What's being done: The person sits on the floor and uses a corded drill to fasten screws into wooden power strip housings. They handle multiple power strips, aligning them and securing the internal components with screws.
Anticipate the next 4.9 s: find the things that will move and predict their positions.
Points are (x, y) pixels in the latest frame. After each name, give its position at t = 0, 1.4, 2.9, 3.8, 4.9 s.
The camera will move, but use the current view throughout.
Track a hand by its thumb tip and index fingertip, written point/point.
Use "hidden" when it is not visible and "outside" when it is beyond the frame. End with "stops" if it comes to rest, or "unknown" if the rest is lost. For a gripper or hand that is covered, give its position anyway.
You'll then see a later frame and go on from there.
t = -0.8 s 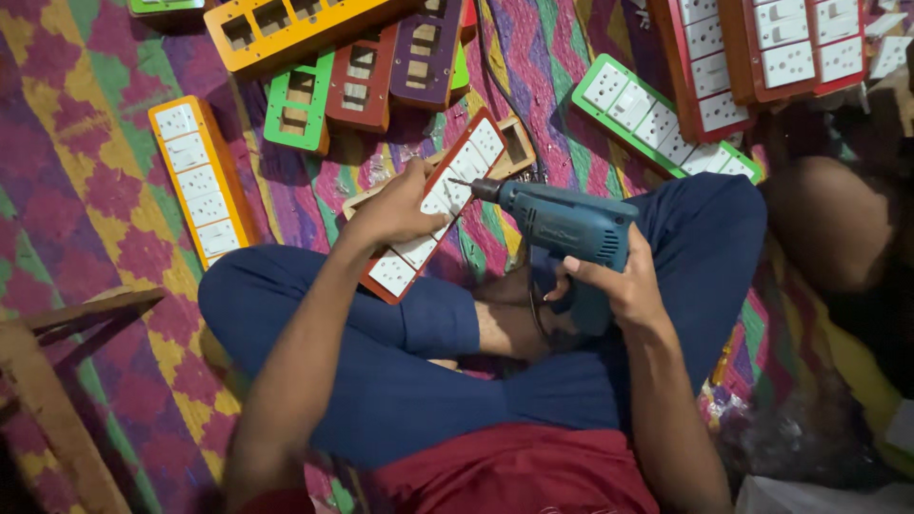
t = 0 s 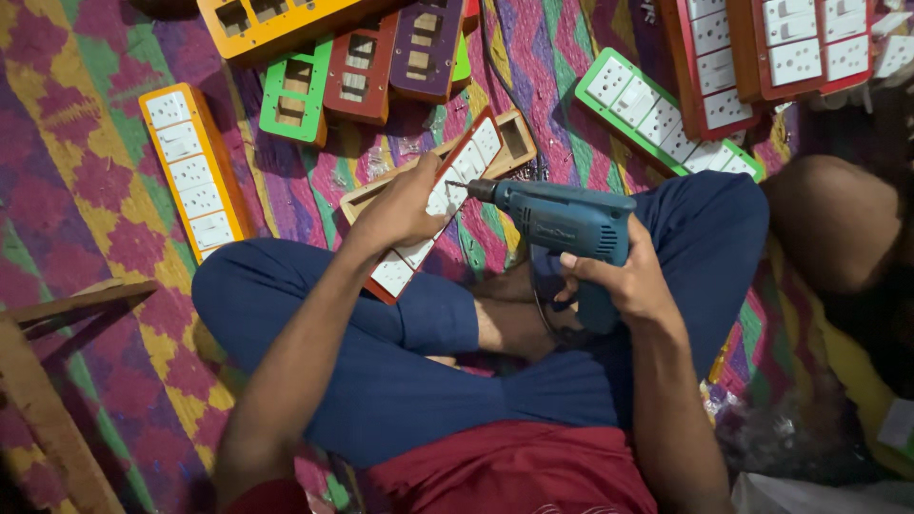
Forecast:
teal corded drill: (566, 226) (581, 233) (583, 231) (574, 230) (597, 226)
red power strip with white sockets: (438, 204) (441, 197) (442, 196) (441, 196) (433, 186)
left hand: (448, 215)/(435, 167) (454, 213)/(445, 162) (454, 213)/(449, 161) (453, 211)/(453, 152) (453, 193)/(460, 156)
right hand: (563, 261)/(576, 219) (586, 262)/(594, 223) (586, 260)/(595, 223) (578, 261)/(588, 224) (609, 256)/(604, 225)

